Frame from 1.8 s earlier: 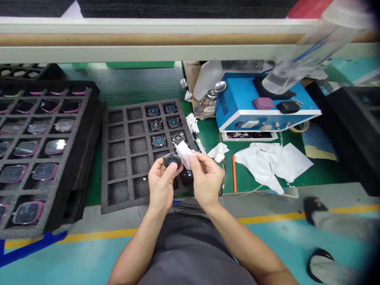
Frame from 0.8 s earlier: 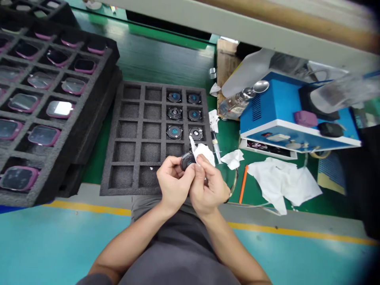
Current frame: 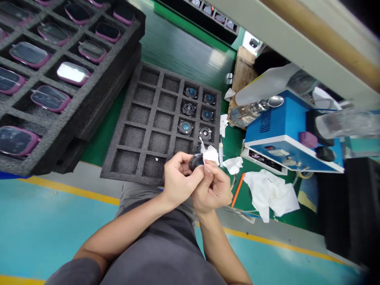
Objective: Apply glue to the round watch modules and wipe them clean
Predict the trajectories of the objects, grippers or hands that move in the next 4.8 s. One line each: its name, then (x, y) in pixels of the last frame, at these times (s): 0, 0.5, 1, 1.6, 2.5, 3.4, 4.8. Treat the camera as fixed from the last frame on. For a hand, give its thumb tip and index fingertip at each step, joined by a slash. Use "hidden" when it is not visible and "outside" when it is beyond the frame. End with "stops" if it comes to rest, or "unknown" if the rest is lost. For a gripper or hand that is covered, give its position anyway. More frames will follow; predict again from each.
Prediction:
round black watch module: (197, 162) (199, 165) (200, 169) (205, 164) (205, 162) (202, 166) (214, 177)
white wipe with black stains: (210, 156) (207, 153) (203, 156) (232, 163) (252, 154) (219, 159) (241, 163)
left hand: (206, 169)/(197, 165) (206, 171)/(199, 167) (208, 176)/(206, 171) (209, 167)/(204, 158) (209, 165)/(208, 156) (207, 168)/(210, 162) (217, 183)/(224, 174)
right hand: (206, 171)/(205, 166) (210, 170)/(210, 168) (213, 169)/(207, 169) (260, 155)/(246, 153) (244, 164)/(237, 163) (214, 167)/(215, 166) (251, 170)/(243, 167)

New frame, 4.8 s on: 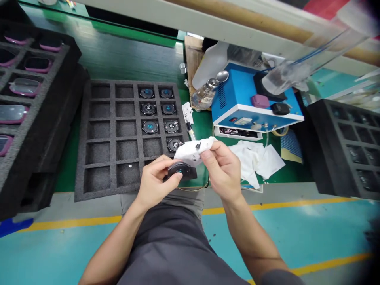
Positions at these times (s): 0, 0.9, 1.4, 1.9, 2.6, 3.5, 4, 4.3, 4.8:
round black watch module: (179, 169) (168, 156) (159, 160) (157, 156) (166, 160) (168, 162) (168, 159) (155, 163) (151, 161)
white wipe with black stains: (194, 150) (201, 156) (195, 156) (191, 155) (184, 154) (184, 155) (190, 158) (198, 155) (184, 155)
left hand: (183, 175)/(186, 164) (173, 160)/(169, 151) (163, 165)/(156, 156) (159, 162)/(153, 153) (169, 167)/(164, 159) (173, 168)/(170, 156) (173, 165)/(170, 156) (156, 168)/(153, 159) (153, 165)/(152, 159)
right hand: (203, 152)/(198, 152) (210, 152)/(206, 157) (209, 149)/(204, 149) (205, 150)/(199, 149) (193, 160)/(187, 157) (194, 157)/(186, 158) (199, 147)/(193, 147) (212, 144)/(207, 144) (198, 140)/(197, 146)

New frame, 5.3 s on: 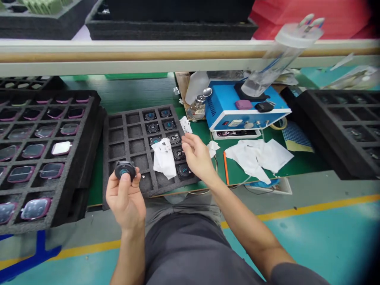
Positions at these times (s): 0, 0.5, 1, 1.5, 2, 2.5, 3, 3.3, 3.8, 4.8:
round black watch module: (125, 171) (198, 149) (199, 150) (198, 150) (198, 151) (194, 157) (199, 159) (196, 158) (194, 158) (187, 157)
clean white wipe: (248, 158) (248, 158) (253, 144) (249, 145) (297, 144) (204, 152) (215, 146) (200, 156) (201, 156) (218, 163)
left hand: (128, 171)/(125, 170) (203, 151)/(192, 147) (205, 151)/(195, 147) (203, 153)/(194, 148) (203, 153)/(193, 149) (204, 160)/(194, 154) (202, 160)/(196, 155) (204, 159)/(196, 157) (203, 161)/(195, 159) (191, 160)/(184, 153)
right hand: (183, 142)/(184, 135) (270, 160)/(265, 156) (275, 151)/(267, 154) (261, 152)/(257, 153) (360, 122)/(343, 133) (220, 149)/(217, 151) (218, 145)/(214, 144) (203, 156)/(200, 157) (203, 158)/(199, 155) (222, 151)/(217, 153)

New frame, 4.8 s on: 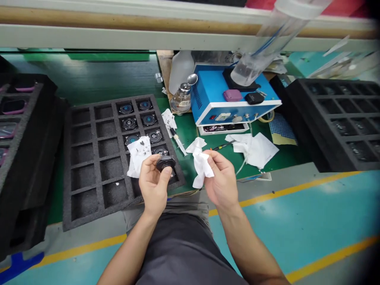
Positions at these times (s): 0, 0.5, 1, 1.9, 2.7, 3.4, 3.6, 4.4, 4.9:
round black watch module: (166, 164) (171, 167) (175, 167) (178, 161) (166, 161) (168, 166) (166, 164) (174, 166) (177, 168)
clean white wipe: (202, 167) (177, 165) (193, 159) (174, 154) (174, 154) (174, 154) (181, 149) (182, 155) (192, 153)
orange stick tool: hidden hidden hidden (213, 154) (204, 166) (195, 157) (205, 147) (200, 162) hidden
left hand: (171, 167)/(162, 158) (178, 171)/(173, 164) (182, 170)/(174, 166) (184, 165)/(174, 158) (170, 163)/(162, 159) (172, 167)/(165, 161) (170, 167)/(165, 161) (176, 171)/(171, 163) (183, 171)/(176, 164)
right hand: (206, 156)/(200, 157) (180, 168)/(174, 168) (192, 165)/(185, 167) (217, 158)/(216, 161) (209, 168)/(199, 162) (200, 160)/(185, 154) (210, 154)/(196, 146) (205, 161)/(193, 147) (214, 165)/(204, 159)

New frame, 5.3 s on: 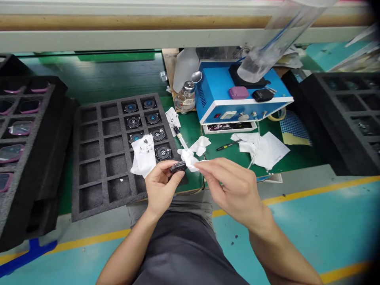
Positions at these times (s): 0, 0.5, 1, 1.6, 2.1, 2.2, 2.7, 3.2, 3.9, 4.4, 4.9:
clean white wipe: (189, 159) (188, 160) (190, 158) (188, 161) (199, 157) (200, 159) (185, 170) (189, 167) (195, 169) (189, 166) (193, 163)
right hand: (205, 171)/(195, 166) (203, 171)/(187, 166) (204, 171)/(189, 165) (196, 173)/(185, 171) (212, 161)/(209, 159) (212, 164)/(208, 160) (195, 178)/(187, 174) (202, 174)/(189, 170) (210, 171)/(201, 170) (200, 172)/(190, 166) (202, 165)/(196, 164)

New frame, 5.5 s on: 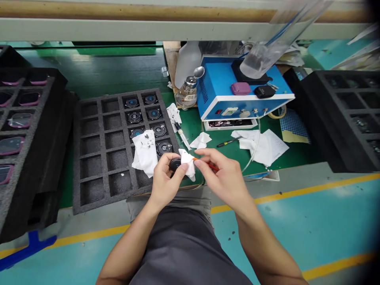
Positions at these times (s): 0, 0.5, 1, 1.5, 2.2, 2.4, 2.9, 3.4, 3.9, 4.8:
round black watch module: (176, 165) (181, 166) (183, 165) (184, 165) (182, 166) (181, 165) (182, 166) (181, 163) (186, 162) (174, 156)
clean white wipe: (188, 164) (194, 163) (196, 161) (197, 158) (194, 153) (192, 155) (194, 158) (196, 155) (194, 153) (199, 154)
orange stick tool: (208, 164) hidden hidden hidden hidden hidden hidden hidden hidden (233, 156)
left hand: (189, 164)/(182, 160) (193, 167)/(188, 163) (190, 168)/(188, 160) (190, 168)/(188, 162) (187, 169)/(184, 163) (187, 168)/(183, 163) (190, 167)/(185, 164) (187, 166)/(179, 164) (186, 167)/(182, 164) (181, 161)/(173, 151)
right hand: (200, 162)/(196, 155) (213, 169)/(194, 160) (208, 164)/(192, 161) (206, 163)/(194, 159) (201, 168)/(188, 161) (198, 169)/(186, 162) (198, 171)/(185, 168) (206, 168)/(194, 161) (207, 167)/(196, 159) (232, 157)/(228, 154)

